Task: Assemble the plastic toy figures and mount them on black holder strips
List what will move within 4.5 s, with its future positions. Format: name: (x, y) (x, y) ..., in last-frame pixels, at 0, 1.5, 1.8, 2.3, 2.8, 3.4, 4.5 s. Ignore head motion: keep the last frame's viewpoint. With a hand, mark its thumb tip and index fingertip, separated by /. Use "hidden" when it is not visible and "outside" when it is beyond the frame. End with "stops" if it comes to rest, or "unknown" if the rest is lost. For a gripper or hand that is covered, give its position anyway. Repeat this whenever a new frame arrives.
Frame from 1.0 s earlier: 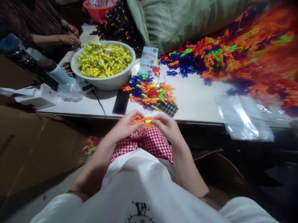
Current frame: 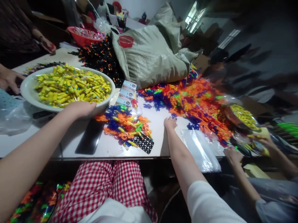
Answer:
black lattice holder strip: (143, 143) (143, 143) (143, 143) (143, 143) (143, 143) (143, 143) (154, 143)
blue toy figure: (173, 116) (104, 167) (110, 171) (110, 173) (112, 173) (126, 159) (158, 169)
small yellow plastic tube: hidden (135, 174) (122, 174) (120, 175) (121, 177) (132, 162) (164, 164)
right hand: (168, 118)/(171, 115) (130, 177)/(127, 169) (123, 179)/(124, 170) (121, 178)/(123, 172) (122, 179)/(125, 172) (132, 165)/(131, 153) (163, 160)/(157, 155)

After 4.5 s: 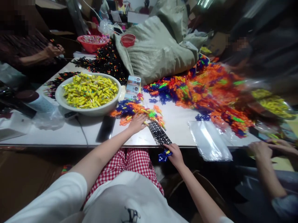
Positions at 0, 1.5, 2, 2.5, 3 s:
black lattice holder strip: (159, 134) (151, 139) (147, 142) stops
blue toy figure: (163, 157) (162, 121) (160, 123) (156, 123) (153, 124)
small yellow plastic tube: (168, 152) (163, 126) (157, 126) hidden hidden
left hand: (147, 125)/(148, 118) (152, 142)/(154, 134) (146, 145)/(150, 140) stops
right hand: (168, 149)/(162, 145) (156, 129)/(154, 128) (153, 127)/(154, 126) (152, 129)/(151, 127) (152, 129)/(150, 128)

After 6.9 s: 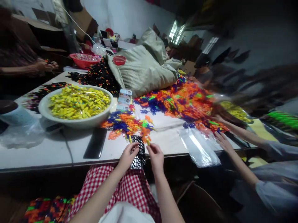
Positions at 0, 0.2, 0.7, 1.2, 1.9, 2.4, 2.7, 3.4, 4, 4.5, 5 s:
blue toy figure: (145, 138) (145, 138) (147, 131) (147, 129) (146, 132) (147, 134) (147, 133) (147, 134) (149, 131) (152, 132) (153, 136)
small yellow plastic tube: hidden hidden hidden hidden hidden hidden hidden hidden (154, 130) (153, 140) hidden
orange toy figure with yellow tip: hidden (131, 142) (139, 131) (140, 132) (139, 134) (140, 135) (141, 136) (140, 136) (144, 132) stops
left hand: (138, 148)/(139, 145) (136, 144)/(136, 144) (138, 136)/(136, 129) (139, 138)/(140, 133) (138, 138)/(138, 134) (139, 139)/(139, 136) (138, 139)/(140, 137) (140, 140)/(139, 128) (139, 141)/(138, 132) (140, 149)/(142, 143) (118, 157)/(120, 156)
right hand: (149, 146)/(149, 144) (138, 151)/(136, 146) (142, 137)/(140, 135) (143, 138)/(142, 135) (143, 138)/(142, 135) (144, 140)/(144, 140) (144, 140)/(144, 140) (144, 141)/(143, 140) (154, 131)/(152, 128) (155, 139)/(153, 137) (148, 126)/(146, 123)

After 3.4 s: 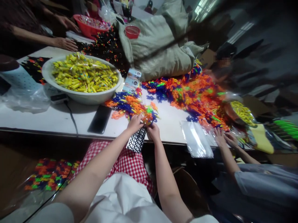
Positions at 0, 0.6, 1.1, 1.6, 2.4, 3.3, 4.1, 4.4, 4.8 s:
black lattice holder strip: (137, 139) (140, 138) (145, 135) (146, 134) (146, 134) (139, 137) stops
blue toy figure: (152, 119) (153, 116) (158, 117) (158, 121) stops
small yellow plastic tube: hidden (158, 116) (157, 126) hidden hidden hidden hidden hidden hidden
orange toy figure with yellow tip: (146, 120) (152, 116) stops
green toy figure with yellow tip: (149, 111) (149, 111) (149, 111) (151, 109) (138, 126) (139, 118) (141, 118) (144, 119) (146, 119)
left hand: (143, 123)/(144, 112) (142, 124)/(143, 116) (144, 132)/(146, 126) (121, 135)/(123, 135) (129, 127)/(129, 123) (141, 120)/(140, 119) (143, 122)/(143, 122) (144, 123)/(144, 124) (144, 124)/(143, 125)
right hand: (146, 125)/(145, 124) (158, 117)/(156, 115) (160, 125)/(157, 123) (153, 112)/(152, 108) (147, 122)/(146, 124) (141, 141)/(139, 136) (141, 140)/(139, 136) (141, 140)/(139, 137) (143, 141)/(140, 139)

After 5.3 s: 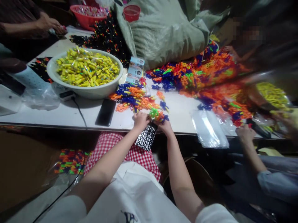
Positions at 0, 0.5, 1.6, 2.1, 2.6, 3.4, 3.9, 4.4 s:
black smartphone: (106, 112) (106, 112) (106, 112) (106, 112) (106, 112) (110, 107) (109, 107) (106, 112)
left hand: (149, 119)/(149, 118) (150, 119)/(149, 119) (149, 118)/(147, 111) (163, 114)/(164, 111) (163, 114)/(164, 109) (117, 110)/(105, 99) (117, 109)/(103, 99) (142, 117)/(141, 113)
right hand: (154, 122)/(156, 118) (153, 120)/(155, 117) (154, 120)/(154, 118) (154, 120)/(154, 119) (167, 114)/(167, 111) (178, 116)/(177, 114) (176, 120)/(173, 118) (175, 120)/(172, 118)

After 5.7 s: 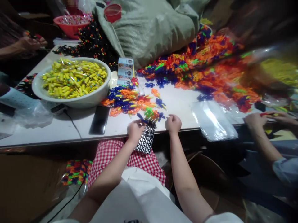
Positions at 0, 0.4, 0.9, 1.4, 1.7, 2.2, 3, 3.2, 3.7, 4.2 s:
blue toy figure with yellow tip: (142, 119) (142, 117) (141, 117) (146, 116) (146, 116) (147, 118) (135, 122) stops
orange toy figure with yellow tip: hidden hidden hidden hidden hidden (152, 105) (160, 127) (150, 123) (149, 124) (140, 126)
left hand: (145, 124)/(145, 123) (144, 121)/(143, 121) (144, 121)/(143, 123) (145, 122)/(145, 122) (147, 122)/(145, 119) (145, 123)/(144, 122) (134, 125)/(133, 127) (134, 125)/(134, 126) (135, 125)/(134, 126) (127, 124)/(129, 122)
right hand: (171, 117)/(168, 115) (172, 117)/(169, 115) (172, 117)/(169, 115) (172, 116)/(169, 115) (172, 116)/(168, 115) (154, 111)/(154, 109) (149, 126)/(151, 126) (144, 125)/(146, 127) (142, 126)/(145, 129) (136, 129)/(139, 130)

